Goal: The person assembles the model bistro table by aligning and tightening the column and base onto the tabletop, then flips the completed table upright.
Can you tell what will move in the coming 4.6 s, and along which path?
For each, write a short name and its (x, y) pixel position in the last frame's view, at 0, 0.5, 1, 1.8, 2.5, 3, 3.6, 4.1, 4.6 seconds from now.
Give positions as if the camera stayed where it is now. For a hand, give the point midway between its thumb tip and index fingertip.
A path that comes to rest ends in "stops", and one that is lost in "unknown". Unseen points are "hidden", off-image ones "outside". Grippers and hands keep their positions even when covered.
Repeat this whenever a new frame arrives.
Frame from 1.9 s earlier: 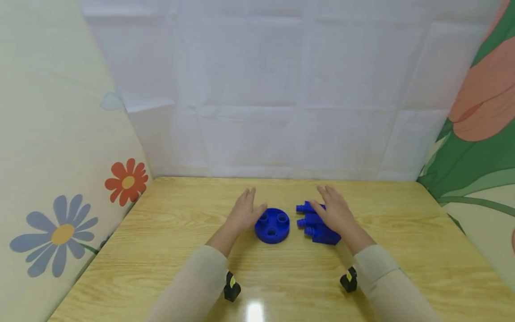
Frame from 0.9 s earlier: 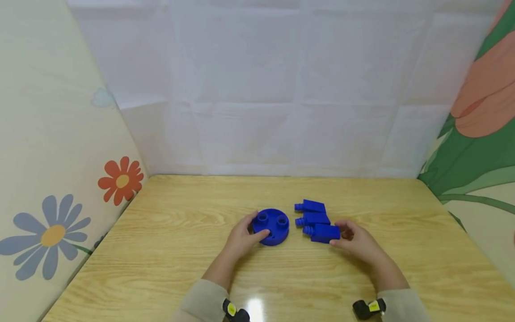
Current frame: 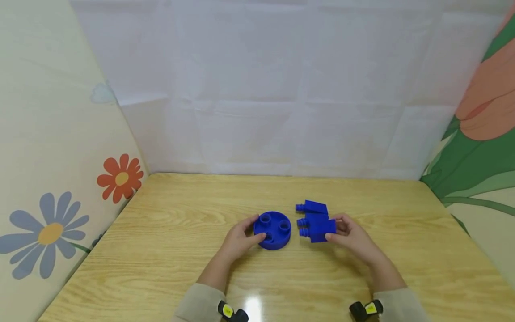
blue threaded table leg: (319, 231) (304, 218) (296, 216) (285, 217) (285, 217) (287, 216) (288, 217) stops
right hand: (309, 225) (291, 212) (278, 208) (263, 209) (265, 205) (267, 204) (275, 205) (277, 207) (278, 208)

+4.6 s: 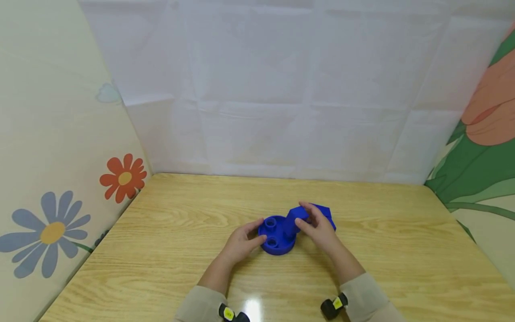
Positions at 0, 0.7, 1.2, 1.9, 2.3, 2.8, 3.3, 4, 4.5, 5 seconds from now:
right hand: (281, 210) (288, 212) (284, 217) (278, 219) (282, 218) (276, 221) (269, 218) (269, 215) stops

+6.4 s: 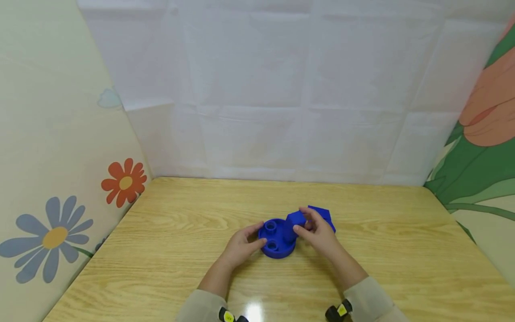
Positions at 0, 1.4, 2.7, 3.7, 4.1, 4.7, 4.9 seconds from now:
round blue tabletop with three sockets: (277, 239) (277, 239) (277, 238) (271, 227) (270, 226) (272, 230) (273, 230)
blue threaded table leg: (294, 224) (295, 225) (294, 224) (277, 227) (270, 228) (262, 228) (262, 228)
blue threaded table leg: (330, 227) (330, 227) (330, 227) (320, 228) (320, 228) (314, 229) (315, 229)
left hand: (249, 229) (250, 229) (284, 215) (262, 220) (251, 219) stops
right hand: (280, 216) (279, 216) (315, 213) (308, 219) (307, 222) (303, 227) (302, 227)

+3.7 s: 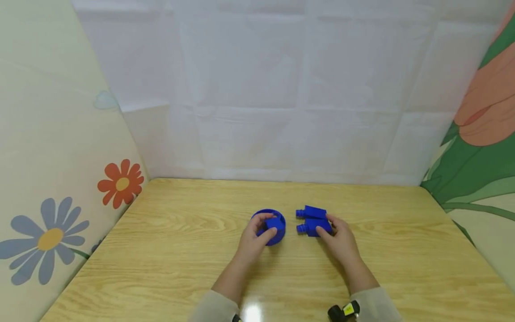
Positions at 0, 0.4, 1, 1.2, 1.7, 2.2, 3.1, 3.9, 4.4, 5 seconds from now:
blue threaded table leg: (274, 227) (266, 228) (259, 228) stops
blue threaded table leg: (315, 228) (316, 228) (310, 228) (311, 229) (310, 222) (307, 222) (290, 224) (290, 227) (290, 230) (286, 232)
left hand: (259, 221) (248, 220) stops
right hand: (305, 219) (304, 223) (300, 227) (299, 227) (298, 220) (297, 214) (276, 218) (277, 217) (277, 223) (277, 225)

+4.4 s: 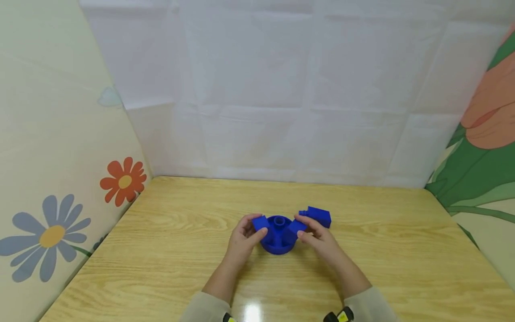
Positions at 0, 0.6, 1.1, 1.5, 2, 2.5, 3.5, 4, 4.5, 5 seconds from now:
blue threaded table leg: (295, 232) (291, 234) (287, 234) (284, 232) (283, 231) (284, 228) (286, 225) (289, 224) (293, 225) (293, 227)
right hand: (280, 223) (280, 226) (276, 228) (268, 224) (267, 222) (268, 220) (268, 216) (276, 216) stops

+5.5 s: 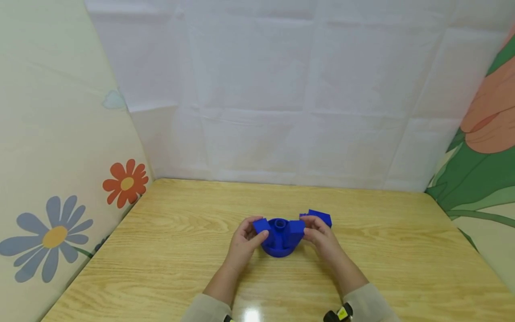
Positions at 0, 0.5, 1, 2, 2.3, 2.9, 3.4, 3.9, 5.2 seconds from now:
blue threaded table leg: (295, 232) (294, 235) (295, 234) (294, 234) (294, 234) (287, 237) stops
left hand: (249, 224) (250, 224) (250, 224) (250, 223) (249, 223) (239, 216) (246, 216) (270, 230) (266, 231)
right hand: (285, 223) (282, 226) (278, 226) (276, 227) (277, 228) (277, 230) (307, 215) stops

